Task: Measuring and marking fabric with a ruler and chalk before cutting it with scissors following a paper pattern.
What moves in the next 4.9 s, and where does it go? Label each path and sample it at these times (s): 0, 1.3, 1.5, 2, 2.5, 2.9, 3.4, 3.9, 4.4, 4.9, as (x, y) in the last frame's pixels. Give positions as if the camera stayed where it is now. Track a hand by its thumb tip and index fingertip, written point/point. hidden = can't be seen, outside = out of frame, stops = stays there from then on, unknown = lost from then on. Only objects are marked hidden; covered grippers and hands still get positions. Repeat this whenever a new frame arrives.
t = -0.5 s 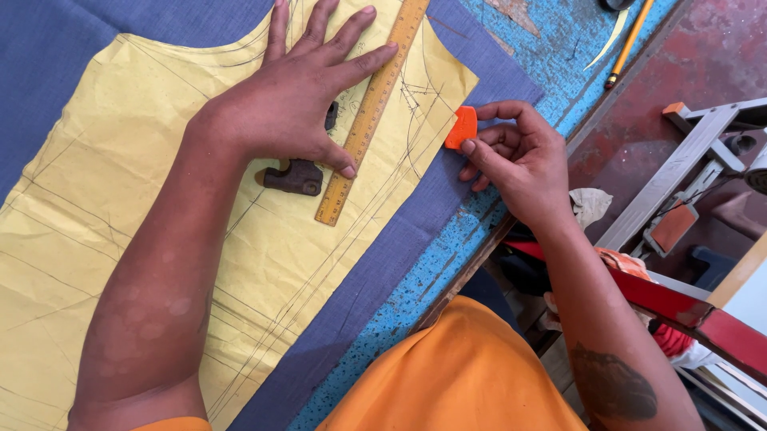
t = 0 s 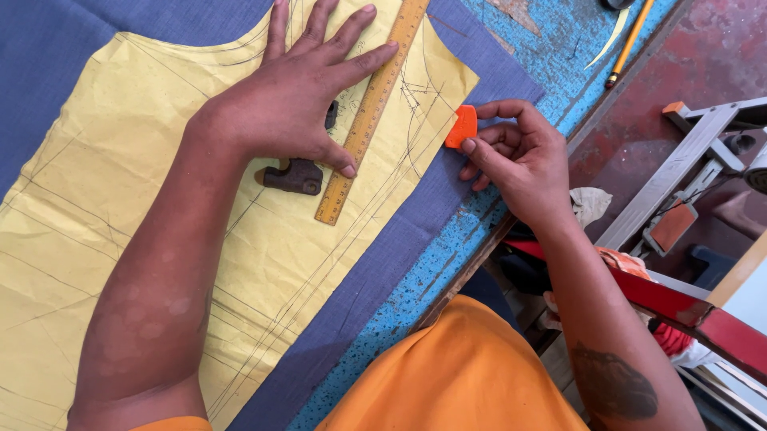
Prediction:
yellow ruler: (375, 103) (395, 127) (394, 128) (393, 129) (394, 132) (397, 134) (397, 135) (391, 137) (384, 136) (393, 153)
orange tailor's chalk: (463, 127) (443, 131) (442, 132) (439, 133) (436, 134) (433, 146) (430, 158) (430, 168) (434, 187) (510, 159)
yellow paper pattern: (228, 221) (191, 194) (190, 194) (190, 195) (195, 197) (200, 207) (201, 216) (201, 225) (202, 229) (206, 247)
left hand: (352, 178)/(397, 42) (370, 206)/(412, 73) (368, 206)/(412, 74) (370, 204)/(410, 74) (380, 208)/(407, 78) (400, 212)/(398, 75) (416, 208)/(385, 81) (428, 204)/(370, 86) (430, 199)/(359, 94) (416, 149)/(379, 135)
right hand: (464, 142)/(475, 116) (436, 125)/(442, 98) (438, 121)/(441, 96) (431, 115)/(437, 100) (425, 134)/(430, 122) (427, 143)/(425, 130) (431, 159)/(427, 146) (440, 168)/(429, 154) (450, 186)/(428, 183) (425, 229)/(453, 220)

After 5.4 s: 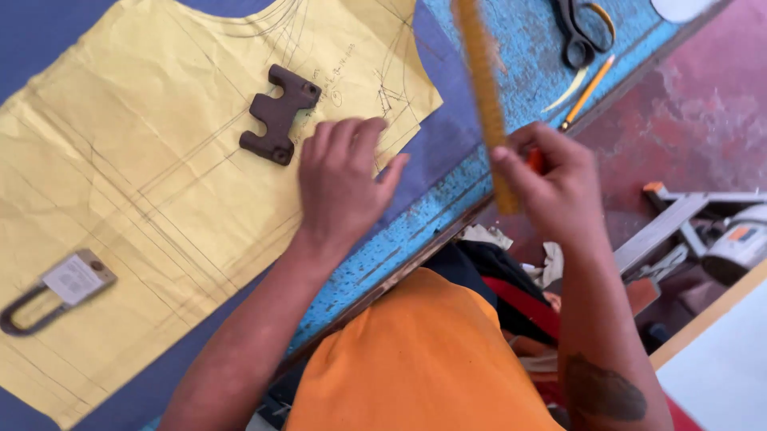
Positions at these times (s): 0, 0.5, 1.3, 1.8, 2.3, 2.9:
yellow ruler: (483, 84) (518, 27) outside outside stops
orange tailor's chalk: (535, 160) (584, 112) (581, 104) stops
yellow paper pattern: (180, 180) (200, 159) (179, 165) (202, 148) stops
left hand: (400, 157)/(385, 125) (401, 129)/(407, 130) (336, 148)/(338, 146) (384, 133)/(384, 129) (404, 140)/(399, 118) (414, 139)/(391, 99)
right hand: (497, 155)/(502, 156) (551, 105)/(565, 114) (554, 94)/(565, 102) stops

